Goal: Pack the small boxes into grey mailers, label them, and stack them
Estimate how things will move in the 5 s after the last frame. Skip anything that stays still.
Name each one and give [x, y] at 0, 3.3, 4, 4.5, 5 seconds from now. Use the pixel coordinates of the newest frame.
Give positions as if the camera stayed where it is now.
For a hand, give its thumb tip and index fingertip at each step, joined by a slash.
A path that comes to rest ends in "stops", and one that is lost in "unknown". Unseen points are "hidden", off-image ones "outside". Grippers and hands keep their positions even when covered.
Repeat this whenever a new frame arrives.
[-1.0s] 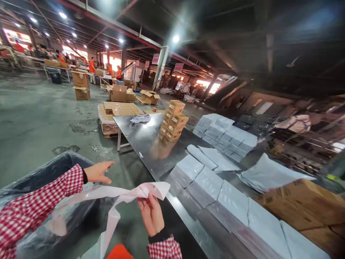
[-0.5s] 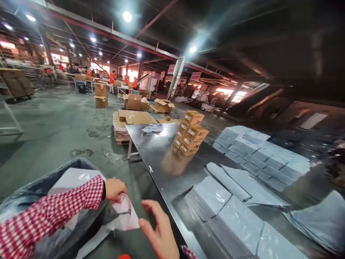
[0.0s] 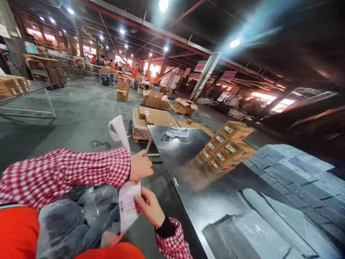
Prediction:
left hand: [138, 182]/[143, 182] outside unknown

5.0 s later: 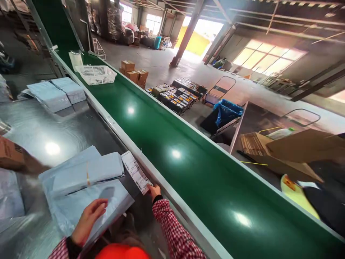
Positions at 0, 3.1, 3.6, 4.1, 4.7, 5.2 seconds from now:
folded strip of shipping labels: [137, 173] [126, 193] [126, 187] [135, 189] [72, 227] hidden
left hand: [103, 201]/[105, 201] [112, 214]/[115, 210] [126, 156]/[129, 154] [135, 166]/[136, 165] outside/[22, 225] unknown

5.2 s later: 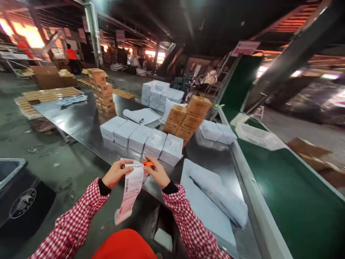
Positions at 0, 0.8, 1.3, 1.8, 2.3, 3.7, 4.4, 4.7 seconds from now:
folded strip of shipping labels: [131, 187] [126, 143] [118, 125] [113, 117] [107, 112] [89, 111] [75, 108] [89, 109]
white shipping label: hidden hidden [148, 123] [143, 134] stops
white shipping label: hidden hidden hidden hidden hidden [138, 114] [133, 130] [131, 128]
right hand: [142, 166]/[142, 157] [132, 137]/[130, 136] [148, 123]/[150, 121] [142, 134]/[147, 126] [117, 125]/[118, 115] [134, 105]/[138, 103] [129, 126]/[133, 122] [116, 109]/[111, 115]

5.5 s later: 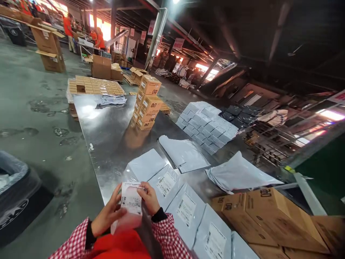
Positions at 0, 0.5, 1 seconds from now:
folded strip of shipping labels: [127, 199] [129, 211] [126, 205]
white shipping label: hidden [133, 211] [133, 203]

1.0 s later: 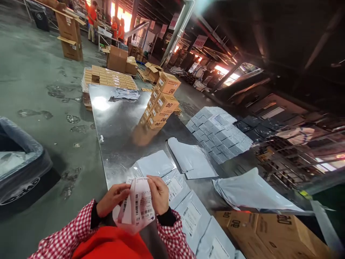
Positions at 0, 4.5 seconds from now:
left hand: [132, 189]/[136, 196] outside

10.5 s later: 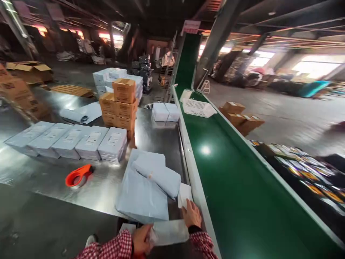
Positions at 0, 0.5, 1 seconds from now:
folded strip of shipping labels: [185, 196] [170, 191] hidden
right hand: [184, 206]/[186, 199] [130, 174]/[135, 168] [107, 139]/[112, 135]

